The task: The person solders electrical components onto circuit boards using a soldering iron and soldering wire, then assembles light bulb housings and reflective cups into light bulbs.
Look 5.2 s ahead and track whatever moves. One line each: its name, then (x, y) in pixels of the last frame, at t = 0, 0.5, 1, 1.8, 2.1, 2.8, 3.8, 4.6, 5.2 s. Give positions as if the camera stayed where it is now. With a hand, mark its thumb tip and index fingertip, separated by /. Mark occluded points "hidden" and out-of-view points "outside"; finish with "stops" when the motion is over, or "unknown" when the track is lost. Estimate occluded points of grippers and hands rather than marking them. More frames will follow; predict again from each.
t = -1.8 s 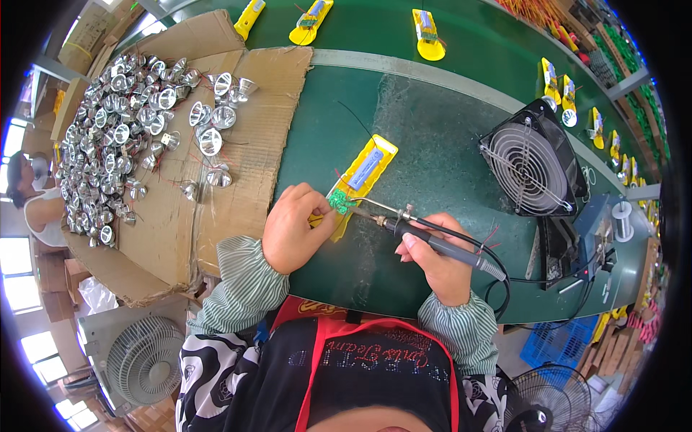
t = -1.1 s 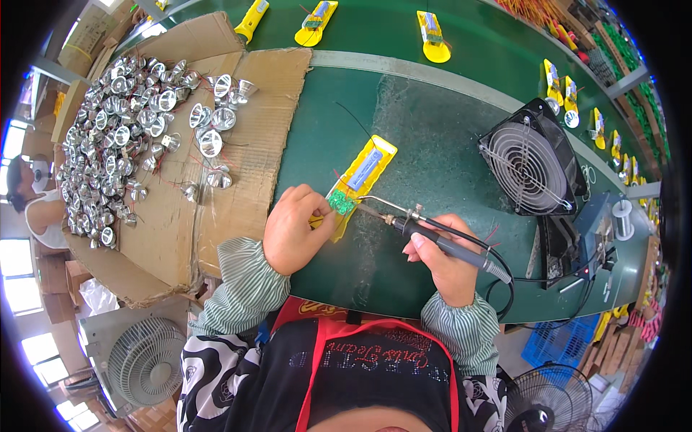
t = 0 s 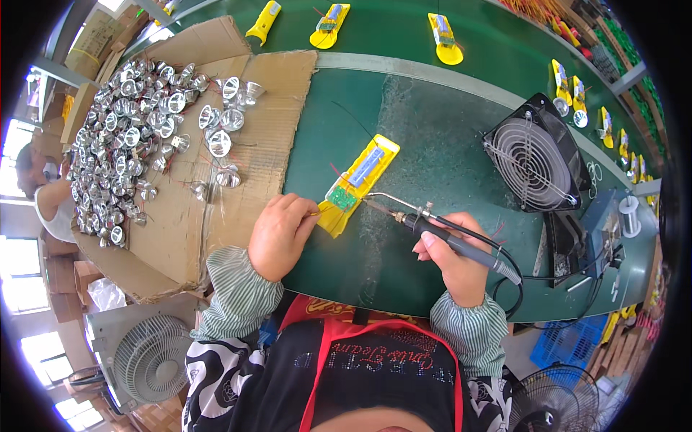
soldering iron: (452, 242) (442, 239) (429, 234) (451, 237) (469, 241) (493, 250) (502, 245) (479, 253) (433, 236)
yellow housing with circuit board: (358, 184) (358, 184) (358, 184) (358, 184) (363, 180) (521, 83) (545, 80) stops
yellow housing with circuit board: (444, 39) (444, 39) (444, 39) (444, 39) (444, 39) (444, 39) (426, 80) (349, 183) (349, 183)
left hand: (316, 221)/(312, 215) (323, 208)/(318, 207) unknown
right hand: (426, 235)/(432, 227) (415, 235)/(421, 225) (400, 231)/(407, 221) (426, 231)/(431, 221) (445, 235)/(451, 227) (470, 236)/(474, 229) (484, 231)/(489, 225) (460, 242)/(466, 232) (404, 230)/(409, 220)

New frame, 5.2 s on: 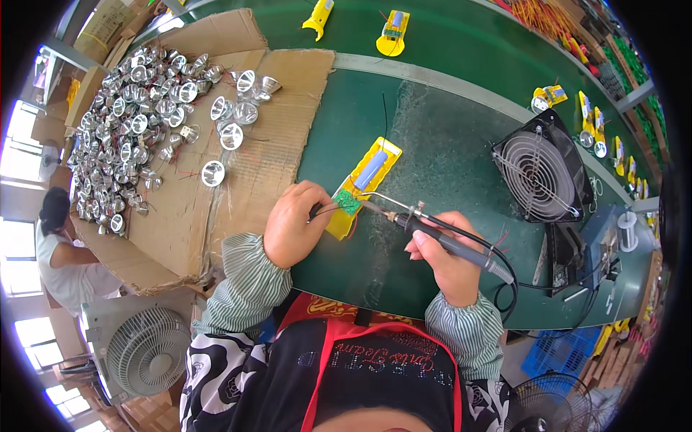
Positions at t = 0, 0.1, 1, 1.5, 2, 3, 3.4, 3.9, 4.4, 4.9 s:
soldering iron: (446, 242) (440, 240) (433, 235) (443, 238) (447, 241) (443, 238) (469, 245) (485, 250) (496, 245) (501, 244)
yellow housing with circuit board: (362, 186) (362, 186) (362, 186) (362, 186) (362, 186) (363, 184) (361, 186) (391, 160) (531, 73) (531, 73)
yellow housing with circuit board: (394, 33) (394, 33) (394, 33) (394, 33) (394, 33) (394, 33) (394, 33) (394, 33) (394, 33) (413, 76)
left hand: (329, 211)/(324, 206) (328, 210)/(323, 206) (330, 212)/(323, 210) (329, 211)/(324, 208) (314, 212)/(312, 204) (333, 216)/(329, 210) (332, 216)/(328, 211) (362, 209)/(354, 179) (467, 72)/(468, 46) (404, 123)/(415, 102)
right hand: (419, 235)/(423, 226) (411, 233)/(416, 224) (406, 231)/(410, 222) (417, 232)/(422, 223) (420, 234)/(425, 225) (414, 233)/(418, 224) (443, 237)/(446, 228) (465, 240)/(469, 231) (481, 234)/(485, 228) (488, 232)/(492, 229)

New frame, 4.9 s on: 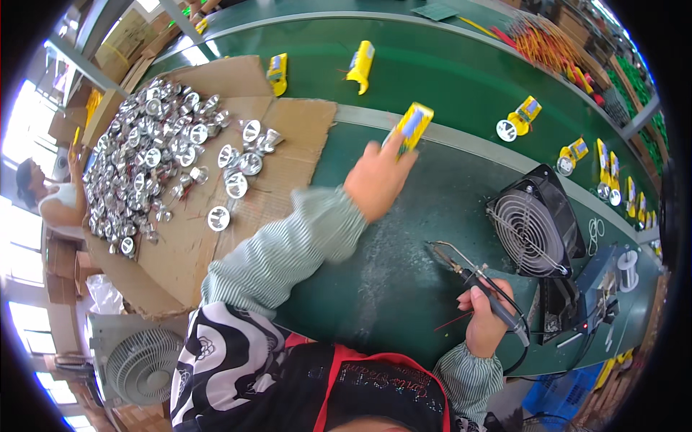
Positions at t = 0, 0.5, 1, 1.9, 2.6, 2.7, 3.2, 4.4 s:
soldering iron: (489, 299) (473, 306) (467, 318) (423, 295) (438, 298) (439, 300) (429, 296) (433, 290)
yellow housing with circuit board: (407, 133) (359, 237) stops
left hand: (399, 178)/(411, 156) (239, 234)/(234, 236) (205, 205)/(210, 203) (328, 262)/(324, 258) unknown
right hand: (476, 288)/(481, 283) (459, 297)/(464, 289) (444, 305)/(451, 296) (397, 289)/(402, 282) (412, 292)/(418, 283) (414, 294)/(419, 285) (401, 289)/(407, 280) (407, 283)/(412, 276)

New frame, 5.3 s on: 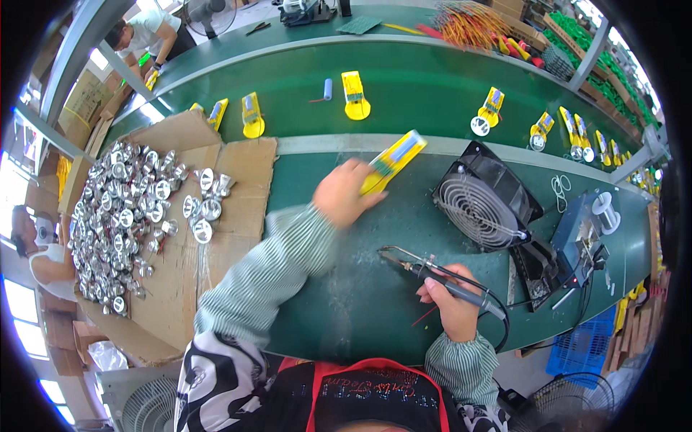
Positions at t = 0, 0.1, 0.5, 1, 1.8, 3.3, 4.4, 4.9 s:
soldering iron: (454, 289) (457, 285) (458, 285) (460, 282) (458, 286) (441, 303) (375, 304) (384, 305)
yellow housing with circuit board: (391, 163) (426, 127) (483, 101) stops
yellow housing with circuit board: (355, 95) (355, 95) (355, 95) (355, 95) (359, 99) (321, 261) stops
blue cylindrical battery: (328, 90) (328, 90) (340, 83) (355, 75) hidden (322, 248) stops
left hand: (381, 197)/(370, 171) (420, 148)/(408, 128) (335, 85)/(325, 84) (352, 77)/(342, 81) (362, 79)/(343, 76) (223, 242)/(222, 239) (293, 287)/(288, 285) (292, 286)/(288, 285)
right hand: (429, 281)/(433, 274) (433, 277)/(438, 269) (435, 276)/(441, 269) (436, 273)/(442, 268) (432, 276)/(436, 269) (415, 294)/(421, 282) (349, 303)/(353, 293) unknown

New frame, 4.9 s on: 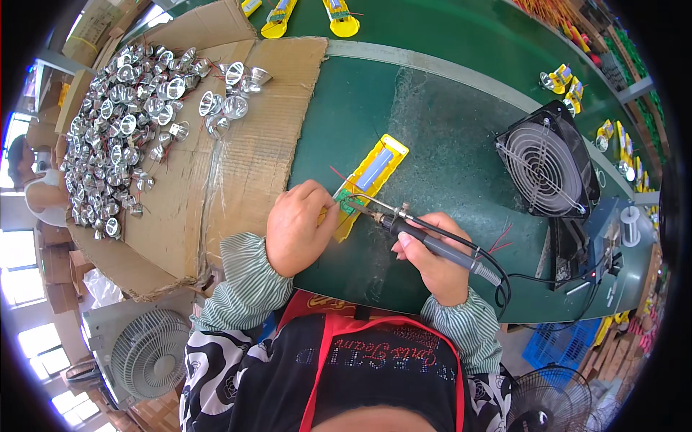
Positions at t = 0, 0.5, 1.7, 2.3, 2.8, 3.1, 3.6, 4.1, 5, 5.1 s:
soldering iron: (445, 249) (455, 252) (441, 248) (451, 248) (464, 251) (489, 247) (504, 239) (507, 239) (490, 256) (490, 256)
yellow housing with circuit board: (367, 185) (367, 185) (367, 185) (367, 185) (366, 187) (388, 156) (540, 64) stops
yellow housing with circuit board: (341, 15) (341, 15) (341, 15) (341, 15) (341, 15) (341, 15) (341, 15) (378, 41) (353, 172) (353, 172)
blue cylindrical battery: (375, 170) (375, 170) (375, 170) (375, 170) (378, 170) (404, 139) (546, 59) stops
left hand: (332, 209)/(327, 208) (332, 208)/(326, 207) (332, 218)/(326, 215) (333, 217)/(327, 214) (335, 226)/(330, 217) (358, 208)/(353, 180) (460, 53)/(460, 31) (384, 90)/(384, 79) (220, 105)/(216, 104) (206, 105)/(207, 104)

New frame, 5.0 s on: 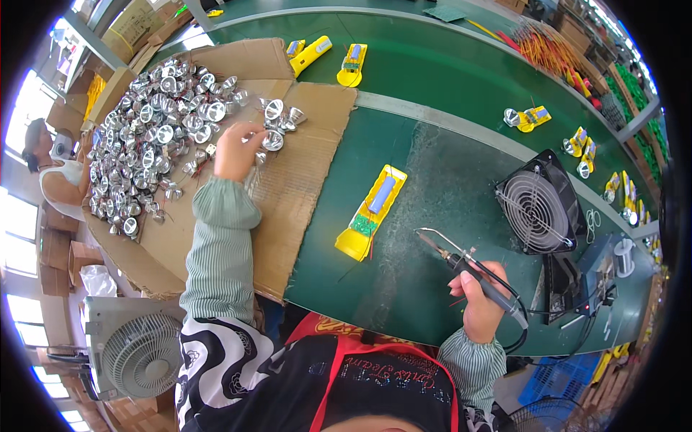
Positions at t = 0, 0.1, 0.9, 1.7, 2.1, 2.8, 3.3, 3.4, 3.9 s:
soldering iron: (488, 288) (487, 288) (448, 269) (450, 264) (459, 271) (448, 266) (436, 259) (436, 259) (454, 263)
left hand: (261, 135)/(258, 134) (250, 134)/(251, 133) (351, 236)/(347, 234) (351, 237)/(348, 234) (347, 239)/(349, 231) (346, 232)/(342, 228) stops
right hand: (465, 274)/(471, 266) (464, 274)/(470, 266) (419, 263)/(424, 254) (424, 258)/(428, 250) (434, 264)/(438, 256) (422, 259)/(427, 252) (411, 254)/(415, 247) (410, 254)/(415, 247) (429, 255)/(433, 248)

